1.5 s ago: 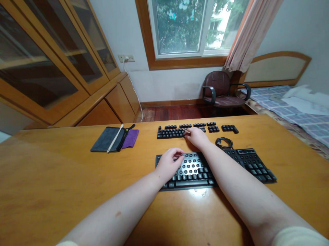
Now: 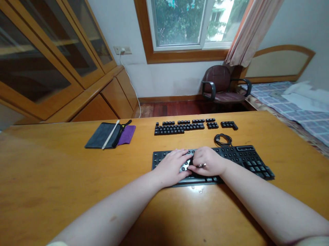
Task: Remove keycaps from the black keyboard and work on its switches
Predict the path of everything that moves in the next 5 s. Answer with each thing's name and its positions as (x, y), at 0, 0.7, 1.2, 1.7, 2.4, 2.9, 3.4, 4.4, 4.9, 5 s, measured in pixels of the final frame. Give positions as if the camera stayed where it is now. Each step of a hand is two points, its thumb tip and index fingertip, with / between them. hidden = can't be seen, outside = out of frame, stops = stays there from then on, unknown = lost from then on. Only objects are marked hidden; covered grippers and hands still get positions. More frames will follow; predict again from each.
keycap puller: (200, 165) (205, 143) (201, 147) (199, 146) (199, 145) (199, 144) (202, 144) (192, 158) (194, 129) (195, 124)
black keycap: hidden (190, 152) (184, 154) (187, 155) hidden hidden (182, 153) (184, 156) (188, 128) (192, 122)
left hand: (190, 172)/(193, 157) (187, 163)/(188, 151) (184, 159)/(186, 152) (185, 160)/(189, 156) (185, 162)/(191, 158) (185, 163)/(191, 154) (182, 157)/(183, 151) (184, 160)/(183, 151) (182, 155)/(179, 144) (181, 155)/(179, 144)
right hand: (190, 168)/(200, 171) (194, 145)/(193, 150) (190, 151)/(188, 153) (189, 149)/(187, 152) (189, 148)/(188, 153) (190, 146)/(188, 151) (195, 143)/(190, 144) (189, 158)/(183, 155) (190, 133)/(189, 130) (192, 127)/(191, 123)

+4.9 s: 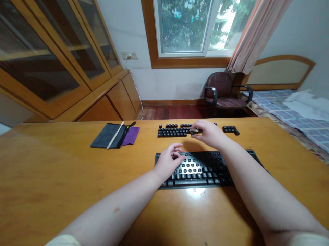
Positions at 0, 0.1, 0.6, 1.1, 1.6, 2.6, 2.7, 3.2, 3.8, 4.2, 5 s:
keycap puller: (196, 133) (198, 127) (191, 137) (189, 136) (191, 134) (193, 132) (193, 132) (193, 131) (214, 153) (208, 163) (213, 165)
left hand: (184, 157)/(182, 146) (184, 157)/(182, 147) (183, 156)/(182, 147) (183, 156)/(183, 148) (183, 156)/(183, 149) (183, 156)/(184, 149) (183, 156)/(184, 149) (183, 157)/(184, 150) (184, 157)/(185, 152) (184, 157)/(186, 152) (193, 182)/(196, 160)
right hand: (193, 136)/(192, 133) (195, 130)/(194, 127) (191, 139)/(191, 137) (191, 137)/(190, 135) (191, 136)/(190, 135) (191, 134)/(191, 134) (191, 135)/(190, 135) (190, 132)/(191, 133) (209, 156)/(206, 161) (200, 165)/(203, 169) (201, 164)/(209, 172)

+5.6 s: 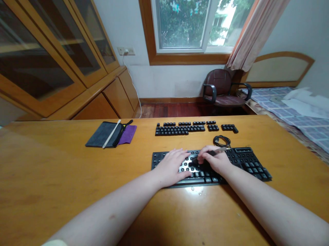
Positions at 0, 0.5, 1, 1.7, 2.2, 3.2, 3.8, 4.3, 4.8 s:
keycap puller: (212, 153) (207, 157) (204, 160) (199, 162) (205, 119) (192, 130) stops
black keycap: (195, 161) (188, 158) (187, 157) (187, 160) (196, 118) (190, 133) stops
left hand: (191, 175)/(192, 155) (185, 162)/(187, 156) (185, 162)/(187, 155) (185, 162)/(185, 158) (183, 159)/(184, 150) (183, 160)/(185, 153) stops
right hand: (201, 153)/(200, 158) (195, 159)/(191, 157) (194, 164)/(189, 161) (194, 165)/(188, 157) (198, 123)/(197, 119) (193, 134)/(192, 132) (193, 133)/(192, 133) stops

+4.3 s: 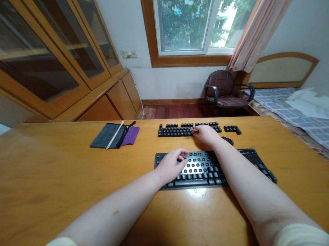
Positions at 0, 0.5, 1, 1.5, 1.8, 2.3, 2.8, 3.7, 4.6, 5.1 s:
black keyboard: (213, 169) (213, 169) (213, 169) (212, 169) (203, 170) (200, 169) stops
keycap puller: (195, 131) (195, 130) (197, 127) (227, 129) (211, 152) (201, 156) (216, 153) (205, 151) (202, 155) (201, 160)
black keycap: hidden hidden hidden hidden hidden hidden (198, 166) (188, 158) (186, 156) (184, 158)
left hand: (186, 161)/(188, 155) (186, 161)/(188, 155) (187, 162)/(189, 156) (198, 198)/(206, 178) (192, 191)/(196, 178) (201, 198)/(206, 172) (199, 199)/(206, 175) (187, 162)/(189, 155) (186, 159)/(188, 154) (183, 156)/(183, 155)
right hand: (195, 134)/(194, 134) (193, 133)/(195, 134) (193, 128)/(194, 131) (214, 128)/(208, 135) (201, 153)/(204, 159) (192, 159)/(195, 166) (201, 153)/(204, 164) (195, 152)/(191, 155) (192, 159)/(187, 158) (191, 166)/(187, 165)

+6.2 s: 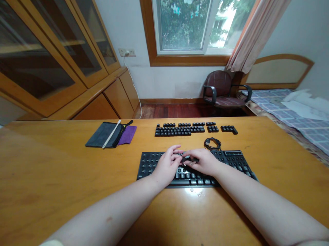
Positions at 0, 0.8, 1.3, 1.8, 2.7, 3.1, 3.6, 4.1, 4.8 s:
keycap puller: (190, 159) (192, 159) (208, 120) (194, 133) (195, 131) (195, 130) (195, 131) (199, 124) (202, 127)
black keycap: (184, 160) (186, 158) (200, 118) (193, 133) stops
left hand: (180, 158)/(180, 148) (181, 159)/(182, 149) (182, 159)/(182, 151) (183, 161)/(184, 153) (182, 162)/(185, 154) stops
right hand: (186, 164)/(182, 159) (187, 163)/(182, 157) (198, 125)/(197, 121) (195, 137)/(194, 134) (195, 136)/(195, 134) (195, 134)/(195, 133) (195, 134)/(194, 134) (195, 126)/(196, 127) (197, 124)/(194, 130)

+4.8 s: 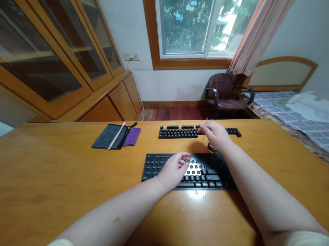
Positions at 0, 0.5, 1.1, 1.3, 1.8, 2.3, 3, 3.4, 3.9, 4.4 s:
keycap puller: (206, 130) (213, 159) (209, 170) (214, 169) (213, 158) (210, 162) (211, 165) (211, 168) (210, 170) (209, 170)
black keycap: hidden hidden hidden hidden (197, 168) (192, 166) (192, 166) (190, 165) stops
left hand: (187, 164)/(190, 157) (188, 165)/(191, 158) (189, 165)/(192, 159) (189, 166)/(192, 159) (193, 173)/(195, 160) (193, 173)/(194, 163) (192, 171)/(195, 164) (191, 169)/(194, 163) (189, 164)/(193, 161) (188, 165)/(192, 162)
right hand: (201, 127)/(198, 133) (207, 157)/(204, 166) (198, 173)/(201, 173) (204, 166)/(205, 171) (201, 160)/(200, 162) (197, 167)/(196, 165) (199, 170)/(196, 166) (200, 173)/(194, 168) (199, 174)/(193, 169) (197, 176)/(193, 170)

